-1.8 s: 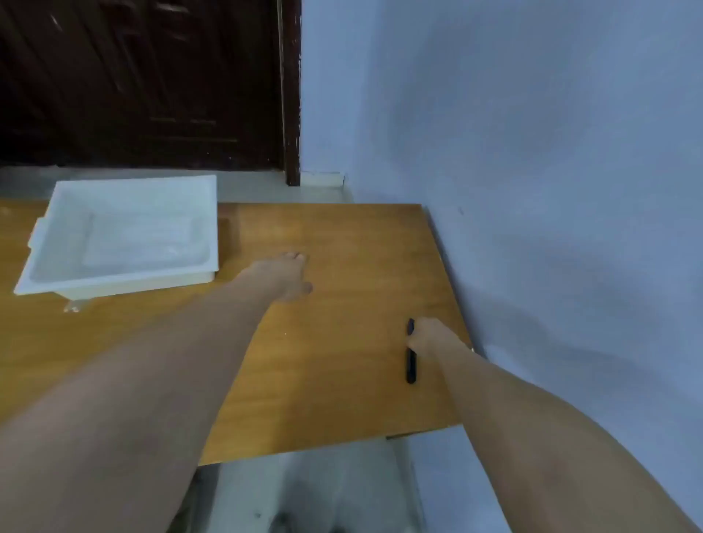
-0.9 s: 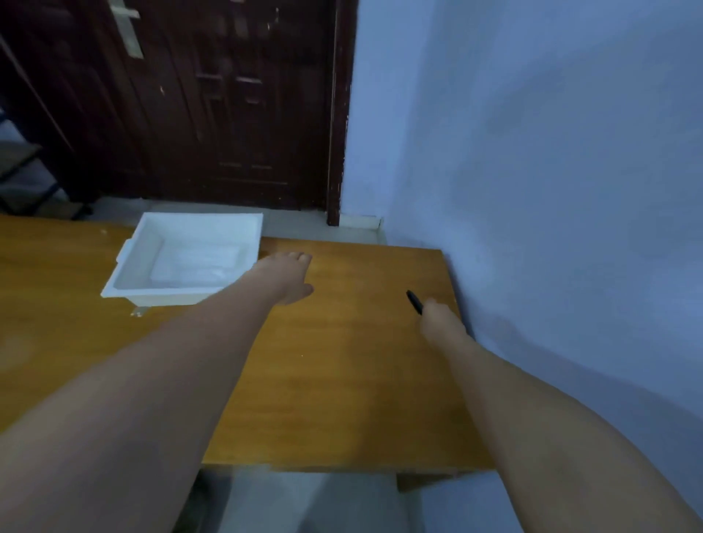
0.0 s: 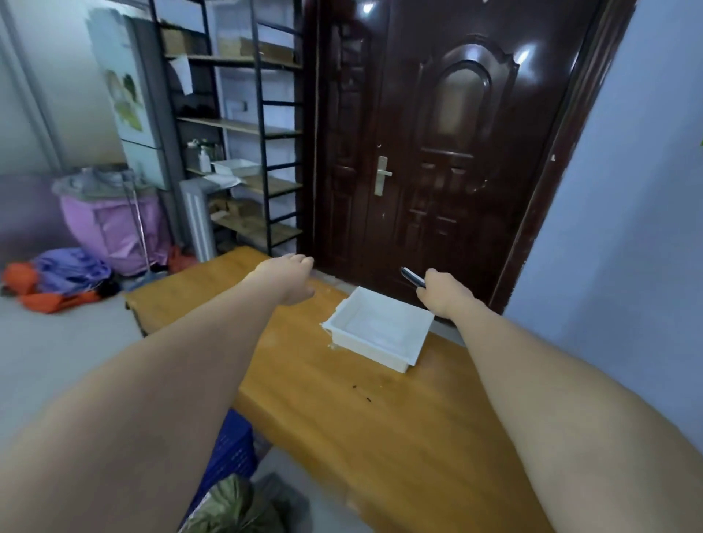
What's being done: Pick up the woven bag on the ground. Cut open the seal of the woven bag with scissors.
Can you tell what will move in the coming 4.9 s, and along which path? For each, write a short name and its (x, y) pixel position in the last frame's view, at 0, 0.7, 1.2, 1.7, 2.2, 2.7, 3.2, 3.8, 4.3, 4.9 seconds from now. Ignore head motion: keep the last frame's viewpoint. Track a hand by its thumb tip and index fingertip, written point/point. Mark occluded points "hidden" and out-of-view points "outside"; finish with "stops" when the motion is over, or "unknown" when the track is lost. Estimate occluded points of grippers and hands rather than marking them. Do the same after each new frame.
black utility knife: (416, 279) (221, 259) (194, 344) (226, 458) (248, 516) (248, 524) (231, 516) (231, 525) (228, 523) (233, 525)
green woven bag: (233, 509) (233, 509) (233, 509) (233, 509) (217, 526) outside (216, 529) stops
left hand: (315, 285)/(312, 252) (102, 278)/(104, 248) (130, 361)/(135, 343) (185, 467)/(184, 457) (227, 520)/(215, 509) outside (227, 527)/outside (220, 528)/(222, 532) stops
right hand: (423, 287)/(429, 287) (221, 264)/(236, 266) (198, 349)/(199, 358) (228, 461)/(228, 473) (248, 518)/(247, 528) outside (229, 509)/(221, 524) (227, 523)/outside (233, 518)/(228, 531) (231, 516)/(234, 529)

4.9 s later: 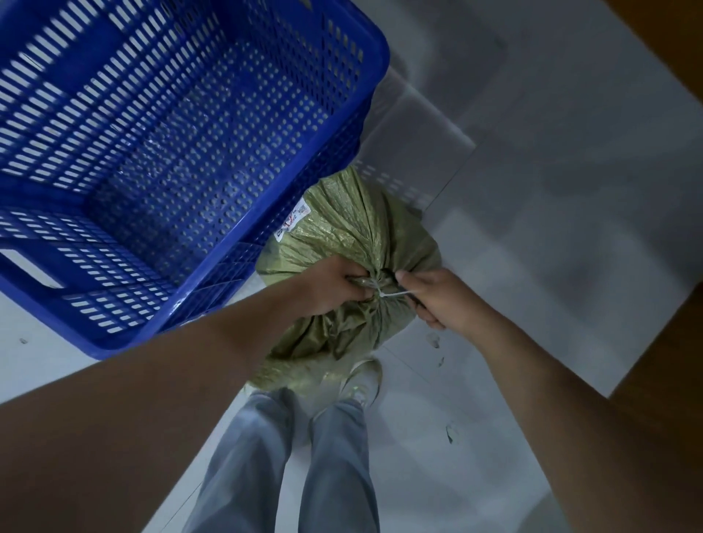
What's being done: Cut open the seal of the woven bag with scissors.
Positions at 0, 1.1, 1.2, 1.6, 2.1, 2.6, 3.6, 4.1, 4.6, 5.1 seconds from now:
black utility knife: (409, 292) (392, 320) (400, 324) (408, 331) (401, 322) (407, 329) (400, 338) (412, 335) (406, 327) (403, 336)
green woven bag: (349, 269) (341, 282) (339, 283) (338, 292) (337, 289) (337, 293) (335, 299) (341, 289) (337, 277) (335, 277)
left hand: (370, 293)/(372, 295) (353, 305)/(360, 297) (349, 308)/(358, 298) (351, 319)/(357, 315) (350, 317)/(354, 313) (352, 323)/(358, 316) (348, 323)/(351, 327) (346, 306)/(349, 292) (356, 290)/(362, 272) (367, 301)/(362, 283)
right hand: (394, 270)/(415, 303) (372, 297)/(399, 326) (371, 300)/(399, 327) (369, 312)/(399, 335) (372, 305)/(403, 325) (369, 312)/(401, 334) (365, 318)/(394, 343) (371, 306)/(397, 336) (368, 277)/(389, 312) (370, 288)/(386, 327)

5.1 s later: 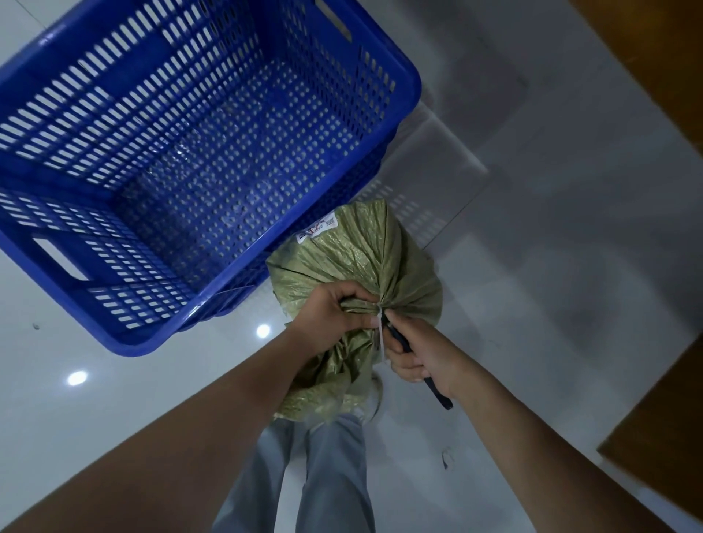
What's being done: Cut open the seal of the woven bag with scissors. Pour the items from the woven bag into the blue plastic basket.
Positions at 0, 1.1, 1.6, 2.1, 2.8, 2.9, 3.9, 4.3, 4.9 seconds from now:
black utility knife: (415, 358) (425, 358) (438, 366) (453, 371) (552, 449) (560, 461) hidden hidden hidden
green woven bag: (354, 295) (353, 293) (349, 300) (352, 310) (349, 439) (321, 454) hidden hidden hidden
left hand: (382, 320)/(379, 303) (372, 326)/(369, 299) (375, 320)/(364, 286) (352, 322)/(366, 310) (214, 419)/(294, 352) (164, 436)/(264, 335) unknown
right hand: (386, 309)/(400, 347) (427, 306)/(408, 331) (430, 318)/(418, 338) (446, 323)/(438, 342) (553, 395)/(548, 421) (554, 413)/(548, 422) unknown

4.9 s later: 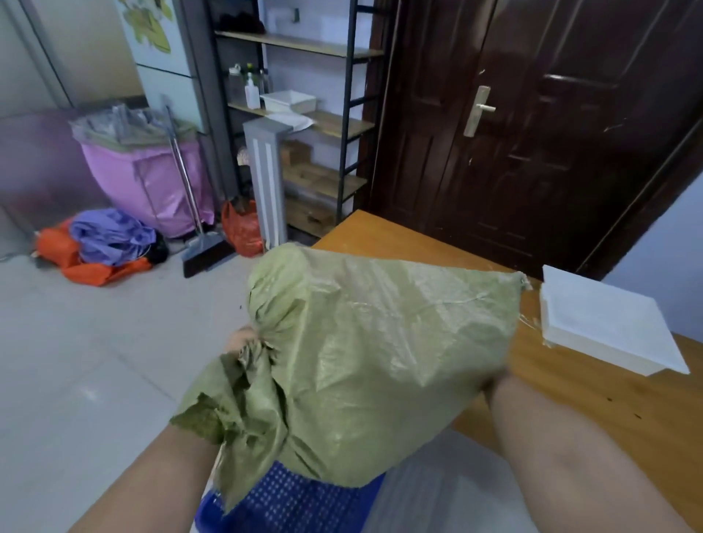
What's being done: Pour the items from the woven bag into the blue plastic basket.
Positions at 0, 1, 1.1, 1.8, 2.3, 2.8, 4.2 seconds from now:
black utility knife: hidden (399, 292) (391, 298) (335, 374) (319, 364) (356, 402) (366, 342)
green woven bag: (362, 357) (335, 351) (332, 360) (312, 407) (306, 411) (319, 416) (318, 382)
left hand: (274, 329)/(279, 329) (271, 397)/(254, 387) (277, 410)/(278, 412) (271, 418)/(270, 414) (295, 393)/(302, 371) (290, 380)/(296, 388) (294, 326)/(301, 321)
right hand: (451, 325)/(442, 327) (379, 280)/(378, 282) (369, 286)/(371, 290) (319, 376)/(330, 386) (309, 371)/(321, 373) (342, 408)/(354, 398) (360, 343)/(363, 348)

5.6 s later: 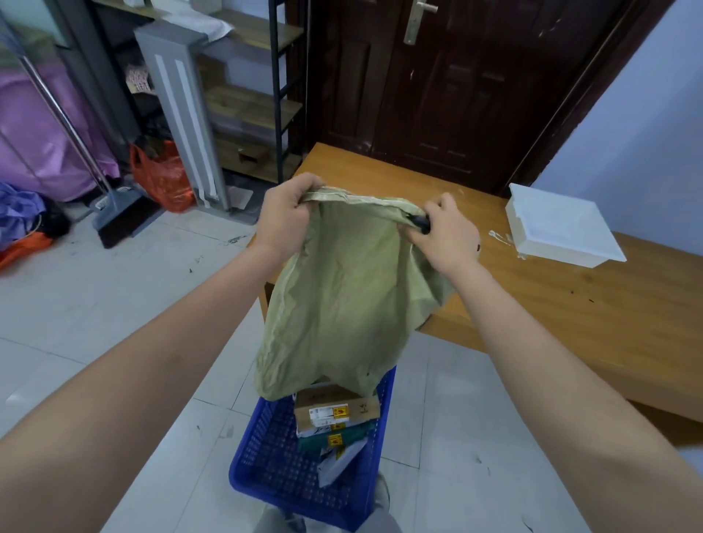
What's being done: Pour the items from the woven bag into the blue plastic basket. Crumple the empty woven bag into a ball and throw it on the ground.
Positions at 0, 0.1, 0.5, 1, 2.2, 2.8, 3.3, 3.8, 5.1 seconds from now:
black utility knife: (422, 223) (420, 228) (442, 239) (511, 186) outside hidden hidden hidden hidden
green woven bag: (346, 291) (351, 290) (350, 294) (375, 279) (420, 302) (606, 506) hidden hidden hidden
left hand: (306, 203)/(328, 195) (305, 206)/(326, 193) (285, 196)/(311, 190) (276, 163)/(302, 153) (422, 323)/(404, 219) (560, 354)/(567, 339) unknown
right hand: (403, 226)/(424, 229) (407, 228)/(423, 227) (429, 248)/(439, 246) (499, 181)/(496, 173) outside/(564, 4) unknown

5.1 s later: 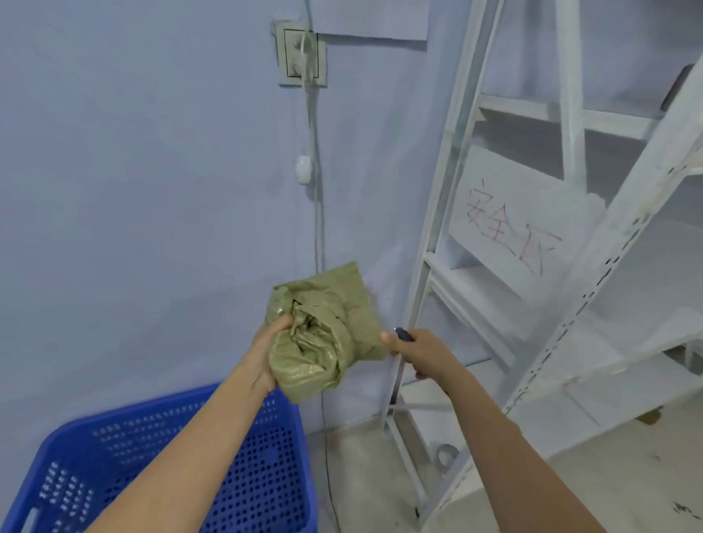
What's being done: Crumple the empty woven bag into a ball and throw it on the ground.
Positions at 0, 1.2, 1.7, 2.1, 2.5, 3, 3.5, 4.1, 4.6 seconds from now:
black utility knife: (405, 335) hidden (412, 439) (390, 428) (372, 441) (377, 440) hidden hidden (383, 431)
green woven bag: (321, 332) (386, 384) (391, 416) (373, 428) (365, 445) (373, 433) stops
left hand: (303, 318)/(313, 319) (383, 348)/(377, 369) (401, 414)/(383, 403) (375, 428)/(376, 427) (364, 440)/(371, 441) (369, 444)/(366, 444) (371, 440)/(366, 439) (364, 438)/(354, 444) (364, 443)/(356, 448)
right hand: (380, 331)/(398, 354) (383, 377)/(384, 374) (384, 403)/(381, 404) (368, 426)/(368, 422) (363, 452)/(364, 441) (369, 445)/(378, 440) (371, 444)/(377, 437) (369, 439)/(378, 434) (389, 432)/(389, 432)

